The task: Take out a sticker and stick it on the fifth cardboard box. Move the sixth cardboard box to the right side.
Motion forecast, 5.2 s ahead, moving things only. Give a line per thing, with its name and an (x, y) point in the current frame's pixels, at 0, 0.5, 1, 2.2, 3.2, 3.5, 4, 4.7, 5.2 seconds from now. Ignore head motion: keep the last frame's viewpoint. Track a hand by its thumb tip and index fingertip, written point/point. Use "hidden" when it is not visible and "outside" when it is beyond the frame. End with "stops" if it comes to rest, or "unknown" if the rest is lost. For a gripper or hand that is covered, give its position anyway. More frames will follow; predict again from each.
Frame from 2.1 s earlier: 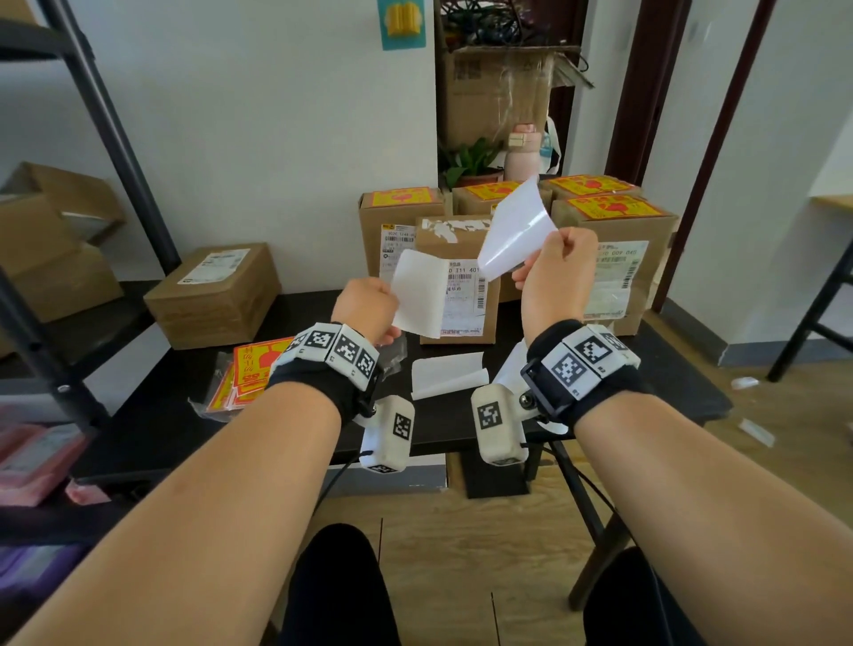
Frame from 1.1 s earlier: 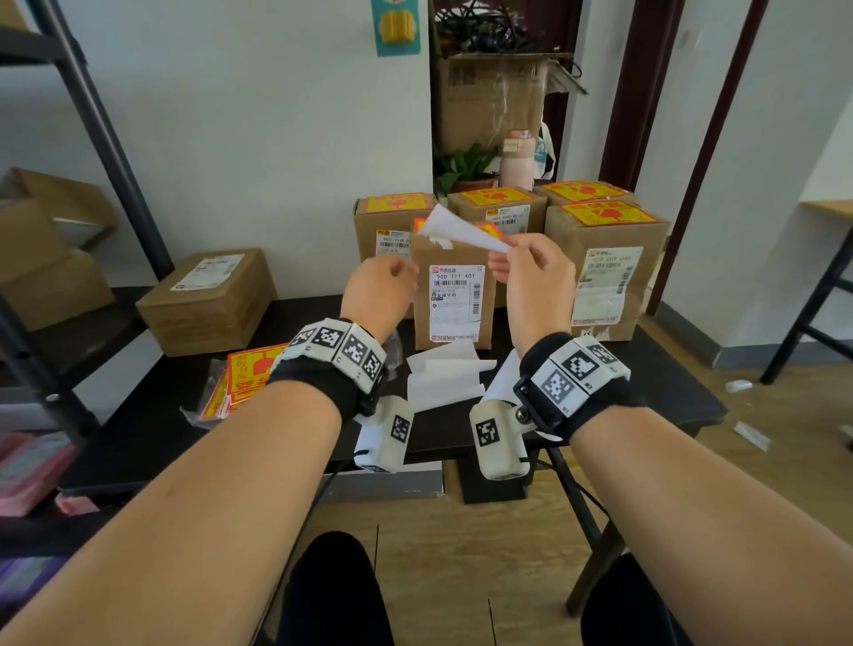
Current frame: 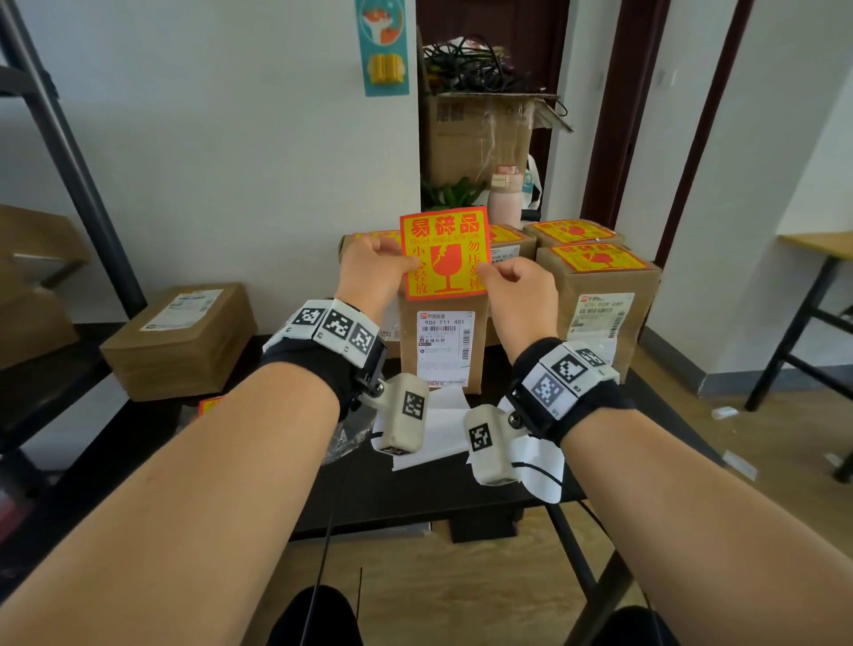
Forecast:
yellow and red fragile sticker: (446, 253) (441, 262) (443, 263) (447, 279) (446, 284) (450, 280) (472, 276) (480, 272) (494, 270)
cardboard box with red-logo shipping label: (444, 338) (444, 338) (444, 338) (444, 338) (444, 338) (444, 338) (474, 333) (484, 329) (494, 329)
left hand: (417, 257)/(401, 247) (419, 254)/(401, 245) (418, 255)/(404, 248) (421, 273)/(441, 267) (428, 272)/(430, 260) (429, 266)/(423, 259) (446, 266)/(435, 259) (463, 273)/(455, 279) (467, 272)/(466, 267)
right hand: (484, 261)/(481, 281) (473, 265)/(475, 285) (473, 267)/(476, 287) (468, 276)/(452, 265) (461, 267)/(455, 259) (476, 269)/(480, 258) (514, 282)/(515, 274) (514, 292)/(511, 280) (524, 288)/(515, 277)

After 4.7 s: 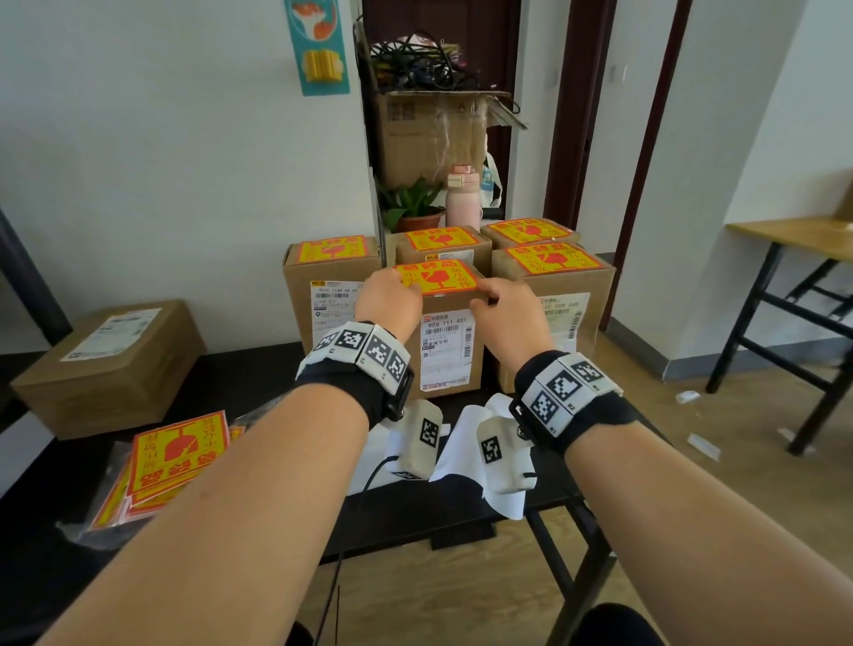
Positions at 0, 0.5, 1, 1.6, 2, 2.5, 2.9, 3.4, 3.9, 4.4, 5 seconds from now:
yellow and red fragile sticker: (437, 277) (452, 274) (462, 271) stops
cardboard box with red-logo shipping label: (444, 336) (454, 335) (479, 320) stops
cardboard box with yellow-logo shipping label: (109, 366) (109, 366) (109, 366) (109, 366) (98, 364) (104, 348) (104, 273) (296, 247) (387, 359) (400, 365) (394, 373)
left hand: (415, 281)/(408, 287) (420, 280)/(419, 274) (293, 297)/(293, 285) (78, 347)/(79, 334) (72, 364)/(36, 362) (62, 362)/(48, 370) (61, 317)/(31, 306) (269, 324)/(258, 300) (356, 428)/(341, 398) (358, 421)/(354, 419) (339, 409)/(331, 395)
right hand: (468, 299)/(467, 285) (479, 294)/(470, 283) (375, 297)/(361, 291) (177, 324)/(176, 322) (126, 349)/(150, 361) (136, 344)/(155, 355) (158, 302)/(194, 295) (327, 299)/(371, 266) (421, 409)/(454, 375) (432, 414)/(451, 403) (436, 388)/(463, 376)

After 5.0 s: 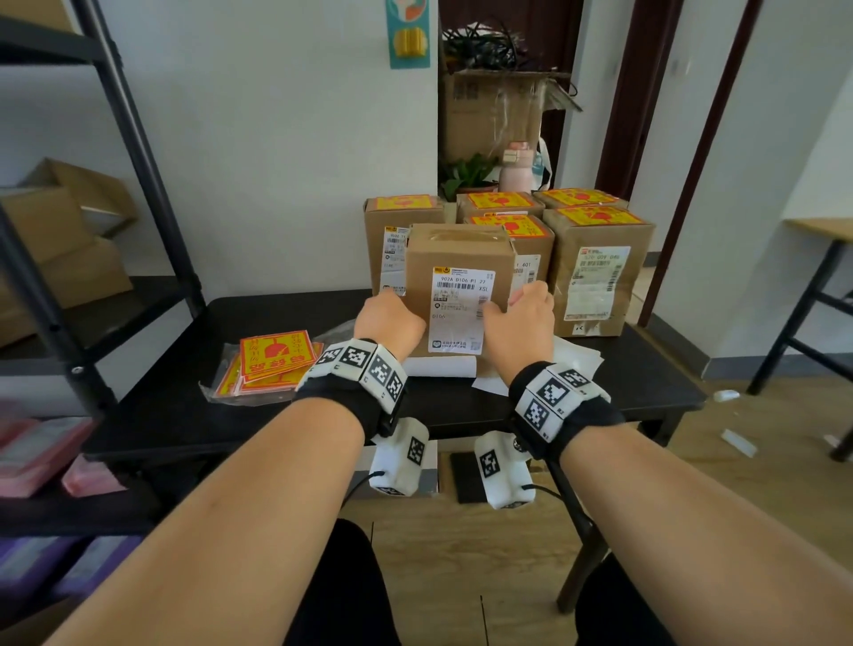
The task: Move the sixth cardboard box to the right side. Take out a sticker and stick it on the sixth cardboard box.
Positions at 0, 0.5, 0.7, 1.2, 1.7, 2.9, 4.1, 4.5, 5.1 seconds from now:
yellow and red fragile sticker: (276, 353) (276, 353) (276, 353) (276, 353) (279, 359) (318, 272) (453, 240) (455, 238) (464, 233)
left hand: (409, 320)/(402, 311) (327, 337)/(333, 336) (292, 347)/(296, 348) (266, 385)/(267, 369) (273, 376)/(258, 369) (307, 294)/(303, 297) (425, 285)/(423, 276) (428, 276)/(430, 270) (435, 271)/(440, 260)
right hand: (492, 303)/(515, 297) (413, 316)/(401, 312) (380, 323)/(370, 311) (358, 345)/(363, 346) (354, 314)/(352, 296) (363, 277)/(354, 264) (464, 264)/(462, 260) (444, 277)/(440, 257) (445, 271)/(441, 265)

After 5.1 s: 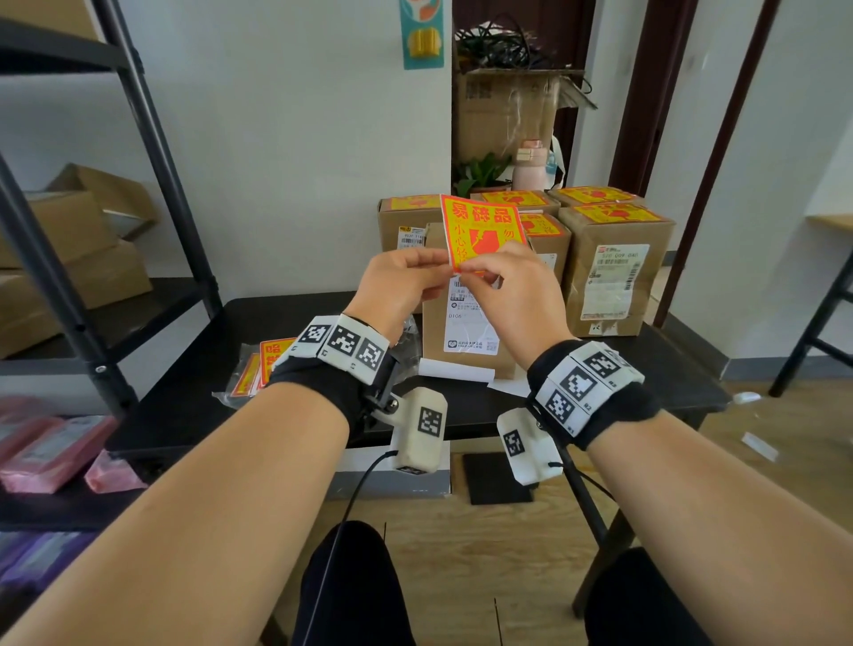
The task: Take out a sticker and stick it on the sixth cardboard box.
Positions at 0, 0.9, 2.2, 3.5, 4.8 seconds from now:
yellow and red fragile sticker: (481, 232) (490, 234) (654, 244) (593, 235) (485, 175)
white sticker backing paper: hidden (459, 258) (588, 307) hidden hidden
left hand: (451, 270)/(456, 259) (445, 267)/(453, 266) (547, 298)/(557, 291) (571, 237)/(580, 256) (461, 189)/(417, 152)
right hand: (462, 270)/(457, 264) (514, 252)/(511, 255) (727, 260)/(723, 253) (647, 256)/(640, 256) (532, 168)/(536, 151)

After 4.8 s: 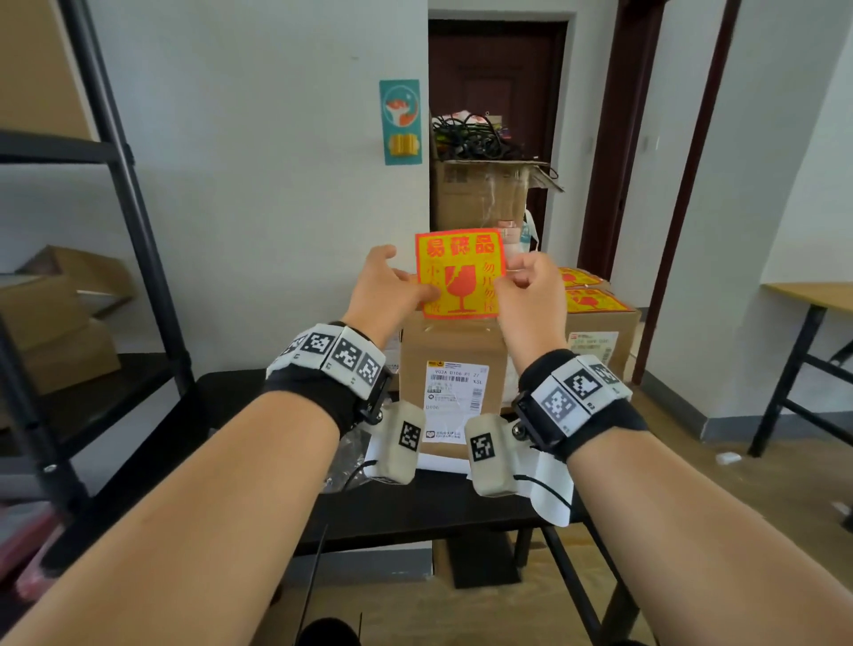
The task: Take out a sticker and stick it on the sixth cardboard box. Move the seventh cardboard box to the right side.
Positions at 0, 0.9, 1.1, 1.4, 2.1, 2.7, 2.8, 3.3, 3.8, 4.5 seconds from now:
yellow and red fragile sticker: (460, 274) (452, 315) (453, 318) (451, 319) (452, 323) (462, 326) (456, 330) (458, 331) (464, 331) (444, 332)
left hand: (437, 289)/(395, 251) (424, 321)/(410, 302) (424, 318)/(411, 304) (423, 319)/(407, 302) (427, 328)/(411, 303) (427, 331)/(448, 324) (426, 333)/(449, 326) (439, 326)/(444, 318) (473, 339)/(449, 311) (419, 319)/(407, 349)
right hand: (504, 273)/(507, 258) (484, 313)/(493, 296) (487, 318)/(492, 299) (484, 321)/(490, 304) (484, 326)/(485, 306) (482, 330)/(481, 302) (478, 329)/(467, 315) (472, 324)/(467, 319) (491, 334)/(475, 314) (477, 320)/(491, 331)

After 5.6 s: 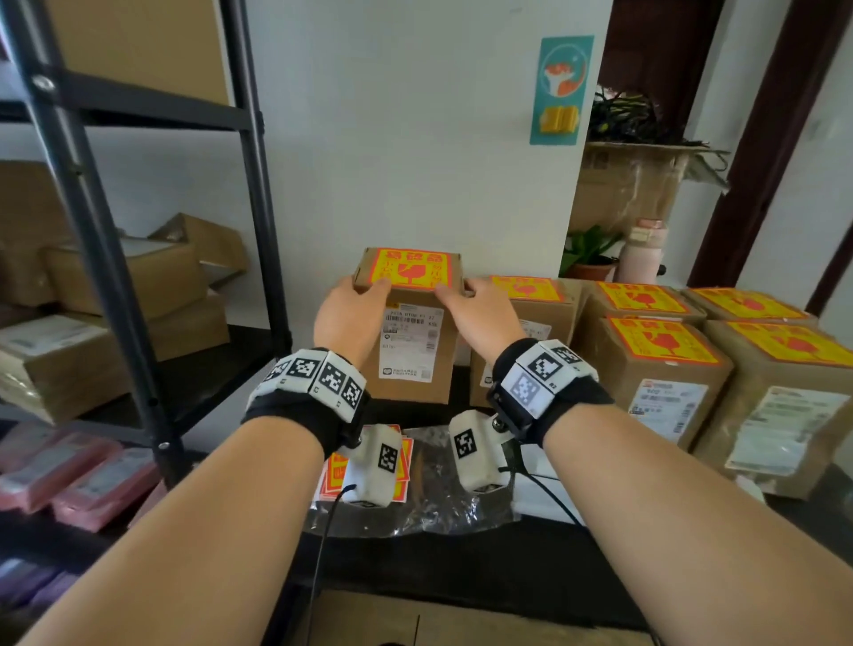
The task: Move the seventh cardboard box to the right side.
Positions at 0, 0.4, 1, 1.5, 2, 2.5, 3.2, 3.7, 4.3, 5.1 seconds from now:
yellow and red fragile sticker: (662, 340) (662, 340) (662, 340) (662, 340) (662, 340) (662, 340) (622, 330) (588, 302) (526, 277) (511, 299)
cardboard box with red-logo shipping label: (656, 389) (656, 389) (656, 389) (656, 389) (656, 389) (656, 389) (637, 391) (585, 375) (526, 331) (497, 320)
cardboard box with yellow-logo shipping label: (411, 330) (412, 345) (396, 329) (330, 321) (321, 315) (338, 325) stops
cardboard box with yellow-logo shipping label: (536, 317) (536, 317) (506, 337) (425, 332) stops
yellow and red fragile sticker: (412, 269) (412, 291) (410, 285) (351, 276) (334, 274) (343, 275) stops
left hand: (384, 274)/(382, 289) (380, 312)/(360, 288) (434, 325)/(442, 283) (375, 315)/(371, 276) (385, 295)/(387, 252) (550, 333)/(556, 293) (583, 369)/(599, 348) (549, 323)/(555, 299) (506, 309)/(501, 276) (573, 304)/(579, 269)
right hand: (435, 280)/(441, 298) (448, 316)/(458, 298) (524, 322)/(523, 283) (444, 314)/(443, 276) (465, 311)/(458, 273) (638, 332)/(630, 319) (665, 349)/(671, 325) (617, 328)/(620, 300) (547, 319)/(553, 269) (640, 303)/(621, 277)

